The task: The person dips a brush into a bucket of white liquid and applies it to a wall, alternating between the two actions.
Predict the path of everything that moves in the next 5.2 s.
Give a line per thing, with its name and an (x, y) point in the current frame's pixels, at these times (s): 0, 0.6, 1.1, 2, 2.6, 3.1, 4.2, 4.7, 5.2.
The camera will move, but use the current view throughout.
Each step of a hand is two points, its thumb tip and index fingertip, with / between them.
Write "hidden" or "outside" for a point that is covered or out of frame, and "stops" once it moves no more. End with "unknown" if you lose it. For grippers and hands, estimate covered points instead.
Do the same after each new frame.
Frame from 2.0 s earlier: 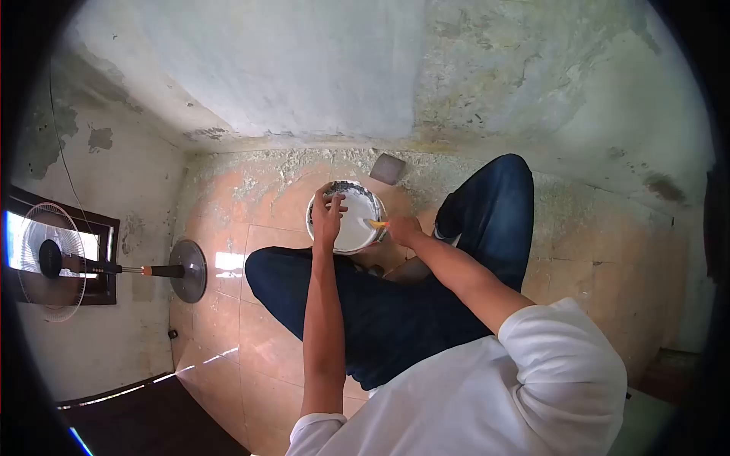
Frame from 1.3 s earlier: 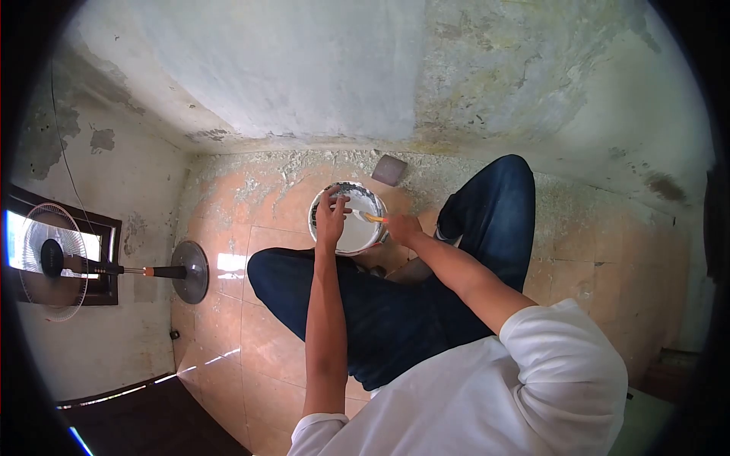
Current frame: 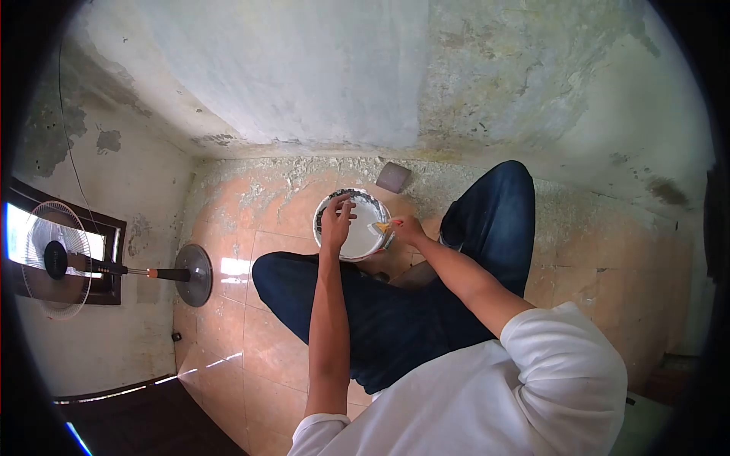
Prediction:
paintbrush with yellow and orange handle: (383, 227) (383, 209) (366, 178) (374, 197) hidden hidden hidden hidden hidden
left hand: (348, 200)/(350, 195) (310, 197)/(311, 191) (297, 200)/(303, 193) (299, 211)/(293, 200) (320, 195)/(315, 187) (339, 182)/(336, 174) (329, 180)/(328, 173) (329, 182)/(328, 176) (337, 178)/(336, 171)
right hand: (388, 223)/(391, 223) (407, 196)/(395, 203) (389, 170)/(376, 178) (385, 185)/(381, 190) unknown

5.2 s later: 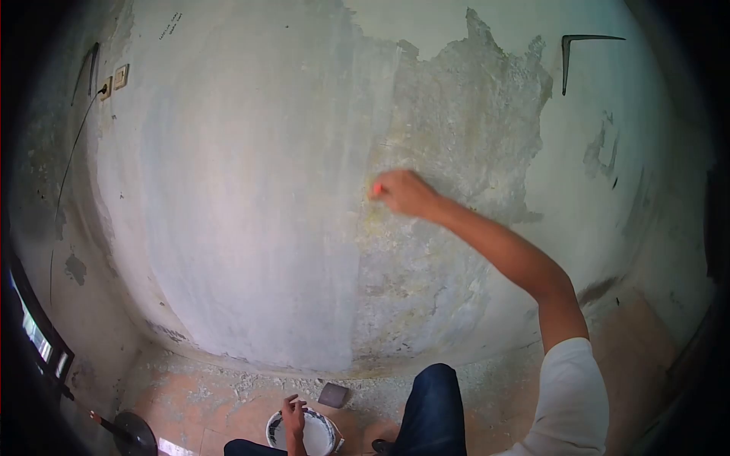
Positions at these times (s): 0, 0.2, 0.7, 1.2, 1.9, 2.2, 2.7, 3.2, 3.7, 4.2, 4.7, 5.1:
paintbrush with yellow and orange handle: (374, 192) (388, 74) (388, 135) (377, 241) (369, 211) (388, 88) (358, 93) (379, 158) (374, 194) (374, 150) (367, 229) (363, 253)
left hand: (298, 399)/(295, 394) (302, 399)/(301, 392) (326, 436)/(327, 429) (321, 455)/(322, 446) (324, 441)/(326, 434) (314, 434)/(317, 428) (328, 432)/(330, 427) stops
right hand: (378, 185)/(378, 185) (391, 71)/(389, 72) (388, 137)/(389, 137) (380, 239)/(379, 236) (370, 216)/(369, 214) (386, 90)/(386, 91) (354, 87)/(361, 84) (384, 152)/(380, 147) (379, 212)/(373, 207) (377, 164)/(376, 157) (375, 228)/(373, 225) (366, 265)/(364, 263)

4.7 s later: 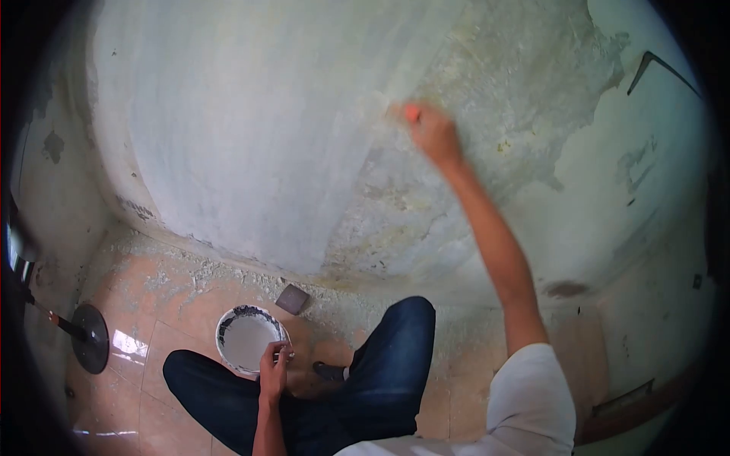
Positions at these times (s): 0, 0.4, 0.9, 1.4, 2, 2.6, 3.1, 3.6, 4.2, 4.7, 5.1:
paintbrush with yellow and orange handle: (400, 112) (384, 140) (414, 59) (439, 19) (428, 40) outside outside (430, 91) (345, 194) (250, 333) (259, 339)
left hand: (285, 348)/(288, 343) (283, 348)/(287, 343) (285, 350)/(287, 345) (282, 352)/(285, 349) (283, 347)/(287, 344) (272, 341)/(275, 335) (275, 336)/(279, 330) (279, 344)/(282, 338) (270, 345)/(273, 340) (199, 366)/(207, 349) (196, 356)/(204, 343)
right hand: (410, 114)/(408, 109) (382, 155)/(380, 151) (418, 71)/(415, 63) (439, 15)/(448, 15) (429, 36)/(432, 37) outside outside (430, 91)/(432, 91) (349, 197)/(347, 192) (248, 332)/(250, 329) (256, 339)/(259, 336)

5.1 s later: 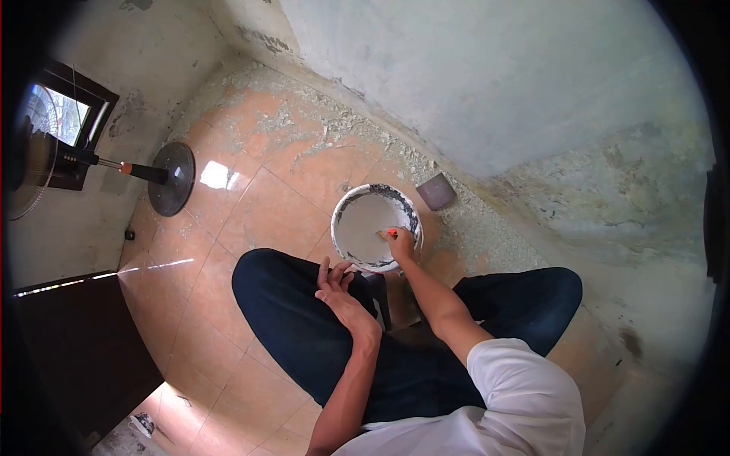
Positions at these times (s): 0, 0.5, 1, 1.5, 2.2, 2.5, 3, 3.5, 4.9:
paintbrush with yellow and orange handle: (386, 234) (408, 222) (408, 252) (407, 254) (404, 254) (404, 256) (407, 250) (405, 254) (420, 251)
left hand: (313, 291)/(327, 257) (328, 288)/(345, 259) (343, 295)/(355, 273) (343, 296)/(360, 277) (362, 290)/(367, 276) (363, 289)/(368, 278) stops
right hand: (382, 233)/(386, 229) (430, 215)/(421, 222) (413, 253)/(415, 247) (413, 256)/(412, 250) (412, 256)/(411, 250) (411, 256)/(410, 251) (411, 251)/(411, 246) (413, 253)/(413, 248) (445, 245)/(431, 248)

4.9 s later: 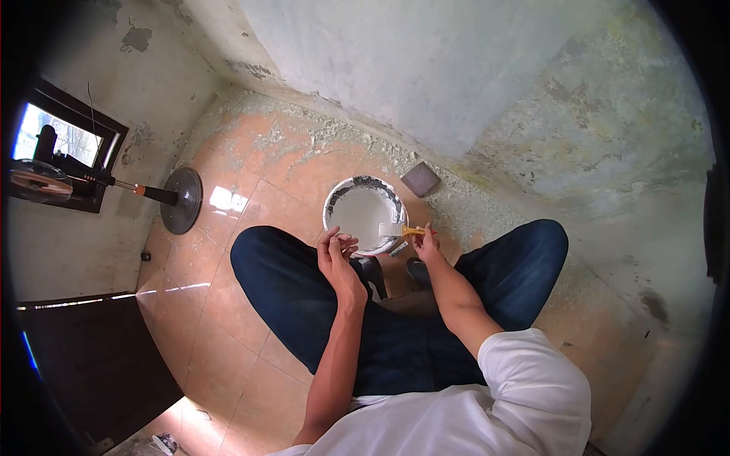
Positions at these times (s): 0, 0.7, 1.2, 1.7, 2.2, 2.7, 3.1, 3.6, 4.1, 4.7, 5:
paintbrush with yellow and orange handle: (406, 230) (406, 161) hidden hidden (638, 34) (550, 101) (528, 105) (578, 68) (582, 86) (550, 100) (499, 133)
left hand: (334, 237)/(338, 228) (337, 239)/(341, 231) (415, 236)/(421, 233) (404, 242)/(412, 239) (410, 235)/(418, 234) (400, 238)/(408, 236) stops
right hand: (429, 221)/(417, 226) (421, 157)/(406, 162) unknown

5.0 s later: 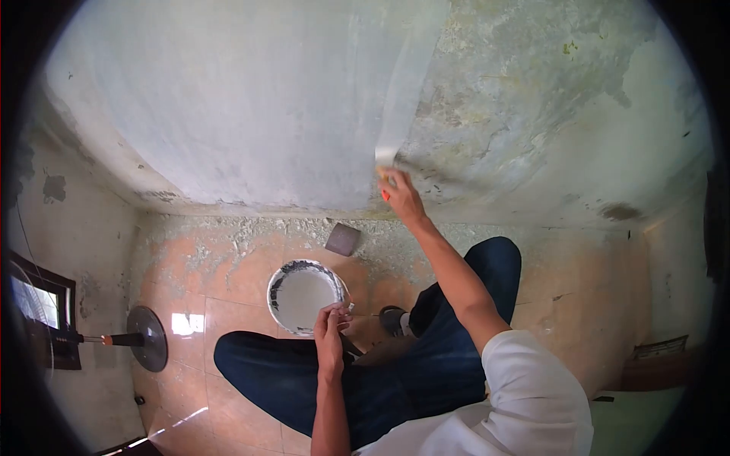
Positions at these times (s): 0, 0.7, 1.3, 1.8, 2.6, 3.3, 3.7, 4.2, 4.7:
paintbrush with yellow and orange handle: (383, 174) (378, 177) (394, 222) (386, 224) (394, 164) (380, 200) (379, 191) (381, 171) (375, 203)
right hand: (390, 188)/(380, 183) (384, 190)/(378, 184) (403, 221)/(401, 223) (383, 225)/(382, 226) (394, 169)/(383, 180) (381, 199)/(376, 210) (380, 193)/(372, 203) (382, 174)/(375, 188) (372, 202)/(369, 213)

